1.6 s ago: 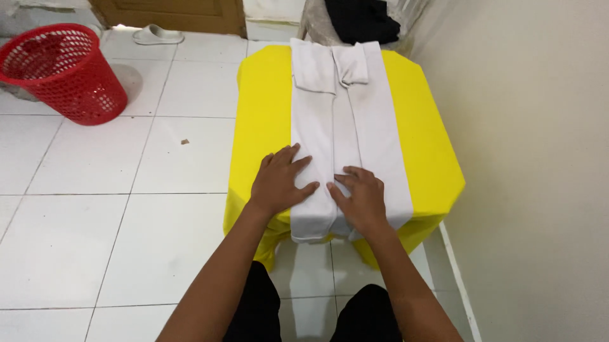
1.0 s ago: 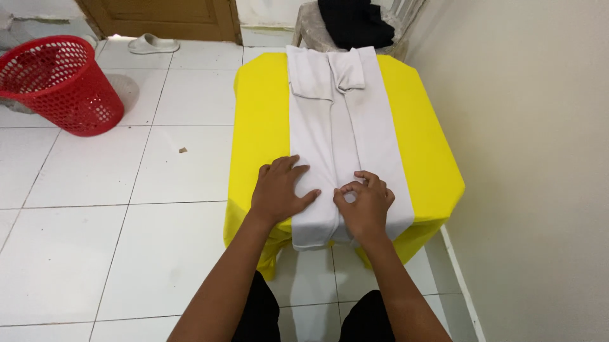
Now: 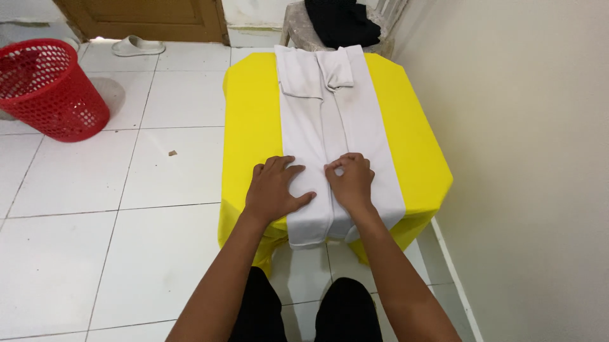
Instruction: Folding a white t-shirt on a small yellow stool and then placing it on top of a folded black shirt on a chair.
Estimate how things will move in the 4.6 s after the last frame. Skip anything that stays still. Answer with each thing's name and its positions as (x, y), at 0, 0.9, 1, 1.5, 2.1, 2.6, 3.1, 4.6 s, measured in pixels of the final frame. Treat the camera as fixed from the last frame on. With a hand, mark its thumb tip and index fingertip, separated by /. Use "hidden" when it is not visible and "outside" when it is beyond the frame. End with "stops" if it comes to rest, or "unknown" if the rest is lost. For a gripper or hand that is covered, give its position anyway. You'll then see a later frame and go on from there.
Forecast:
white t-shirt: (335, 143) (332, 142) (332, 142) (332, 143) (336, 146) (347, 144) (347, 137) (334, 147)
left hand: (312, 198)/(300, 169) (312, 200)/(300, 171) (312, 201)/(300, 172) (311, 198)/(298, 170) (311, 200)/(301, 172) (300, 223)/(306, 211) (301, 223)/(308, 208) (314, 201)/(309, 200)
right hand: (328, 169)/(332, 171) (331, 201)/(334, 199) (335, 197)/(338, 196) (331, 209)/(336, 209) (336, 215)/(339, 216) (327, 218)/(336, 188) (333, 221)/(332, 185) (301, 243)/(325, 210)

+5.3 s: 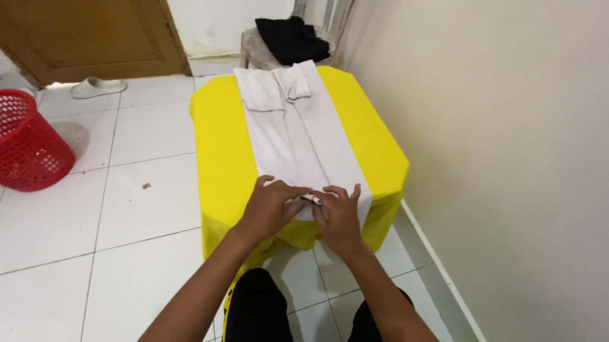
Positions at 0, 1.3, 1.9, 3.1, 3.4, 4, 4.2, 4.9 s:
white t-shirt: (298, 143) (286, 138) (277, 134) (282, 137) (276, 145) (282, 140) (290, 133) (299, 125)
left hand: (303, 205)/(309, 193) (303, 206)/(310, 191) (303, 201)/(316, 194) (303, 200)/(315, 194) (285, 185)/(296, 174) (252, 158)/(251, 147) (259, 156)/(254, 141) (277, 155)/(271, 155)
right hand: (314, 212)/(310, 194) (321, 223)/(321, 211) (309, 236)/(323, 212) (337, 232)/(332, 216) (352, 203)/(351, 191) (336, 154)/(337, 147) (334, 137)/(337, 129) (329, 156)/(328, 152)

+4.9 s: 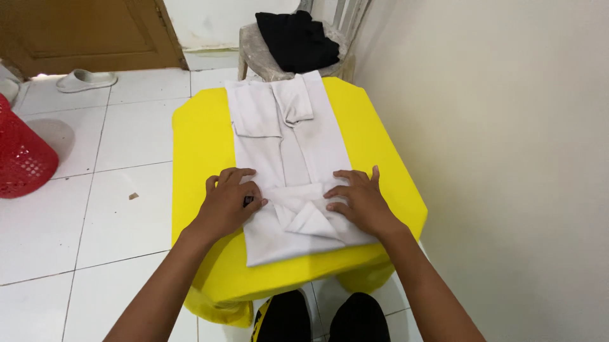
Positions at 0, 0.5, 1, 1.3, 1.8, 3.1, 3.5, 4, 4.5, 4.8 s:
white t-shirt: (295, 167) (303, 171) (289, 161) (285, 166) (281, 158) (275, 112) (270, 117) (269, 129) (279, 177) (281, 183)
left hand: (263, 204)/(256, 202) (259, 197)/(250, 186) (267, 264)/(263, 245) (242, 253)/(249, 243) (232, 203)/(234, 196) (234, 162)/(223, 166) (246, 184)/(240, 155) (237, 181)/(234, 171) (246, 253)/(241, 237) (235, 195)/(223, 169)
right hand: (328, 208)/(327, 201) (348, 192)/(353, 186) (343, 241)/(345, 222) (364, 225)/(355, 217) (357, 185)/(359, 181) (339, 146)/(342, 134) (325, 165)/(323, 139) (320, 164)/(315, 152) (347, 220)/(337, 209) (330, 181)/(328, 163)

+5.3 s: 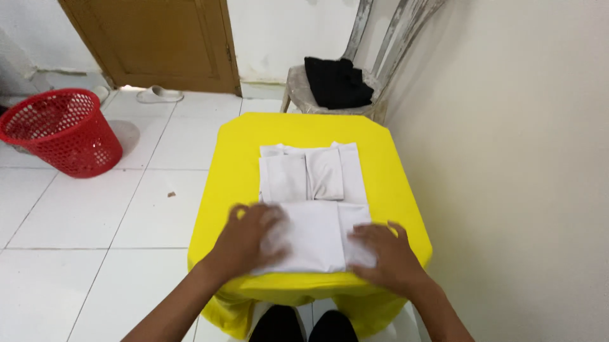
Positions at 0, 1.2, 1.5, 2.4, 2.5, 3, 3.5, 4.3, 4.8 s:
white t-shirt: (314, 209) (304, 189) (305, 185) (304, 197) (306, 201) (304, 202) (308, 207) (315, 215) (319, 208)
left hand: (279, 242)/(274, 214) (271, 161)/(262, 151) (275, 170)/(270, 162) (264, 222)/(269, 212) (260, 225)/(262, 219) (296, 191)/(294, 167) (275, 183)/(266, 168) (269, 184)/(263, 191) (311, 218)/(311, 191)
right hand: (351, 258)/(353, 226) (333, 165)/(342, 152) (332, 176)/(339, 163) (343, 231)/(340, 223) (349, 232)/(346, 223) (306, 199)/(310, 176) (338, 199)/(351, 181) (360, 204)/(365, 196) (325, 214)/(330, 194)

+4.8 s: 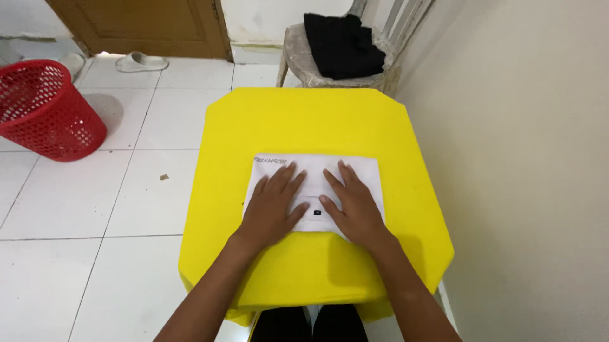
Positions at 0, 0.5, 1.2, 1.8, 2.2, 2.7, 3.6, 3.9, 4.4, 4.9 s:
white t-shirt: (314, 192) (312, 198) (308, 193) (301, 213) (295, 213) (297, 207) (299, 216) (297, 203) (300, 182) (296, 175)
left hand: (306, 205)/(303, 173) (269, 232)/(274, 205) (263, 210)/(272, 191) (252, 226)/(270, 194) (265, 220)/(268, 208) (257, 184)/(263, 166) (279, 194)/(271, 200) (303, 236)/(292, 200) (292, 247)/(296, 211) (278, 238)/(290, 218)
right hand: (322, 199)/(326, 173) (354, 251)/(348, 205) (361, 222)/(352, 199) (324, 214)/(327, 188) (320, 195)/(324, 173) (336, 235)/(340, 213) (353, 184)/(364, 158) (339, 207)/(348, 177) (337, 214)/(339, 187) (329, 211)/(338, 180)

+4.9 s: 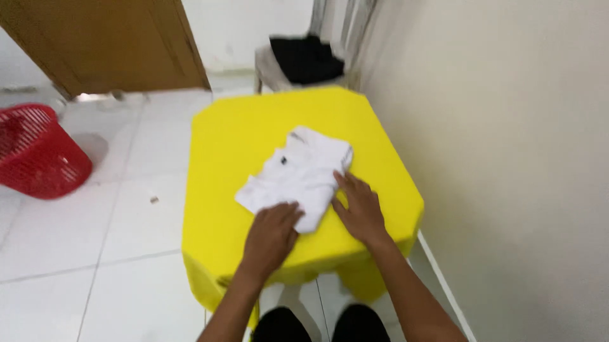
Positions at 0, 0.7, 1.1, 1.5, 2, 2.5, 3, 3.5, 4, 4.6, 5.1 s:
white t-shirt: (299, 178) (287, 187) (287, 191) (289, 188) (286, 189) (289, 188) (288, 182) (289, 172) (290, 208) (297, 208) (301, 207)
left hand: (293, 237)/(301, 216) (284, 253)/(285, 220) (259, 240)/(275, 220) (281, 241)/(273, 214) (272, 238)/(260, 208) (266, 238)/(263, 206) (254, 219)/(258, 195) (244, 186)/(240, 177) (253, 258)/(252, 240) (284, 228)/(260, 198) (272, 214)/(256, 196)
right hand: (333, 206)/(336, 176) (335, 202)/(337, 174) (336, 199)/(336, 172) (335, 200)/(331, 178) (334, 200)/(327, 179) (332, 196)/(325, 177) (327, 190)/(321, 178) (333, 146)/(328, 140) (340, 224)/(334, 212) (311, 208)/(318, 181) (320, 207)/(333, 177)

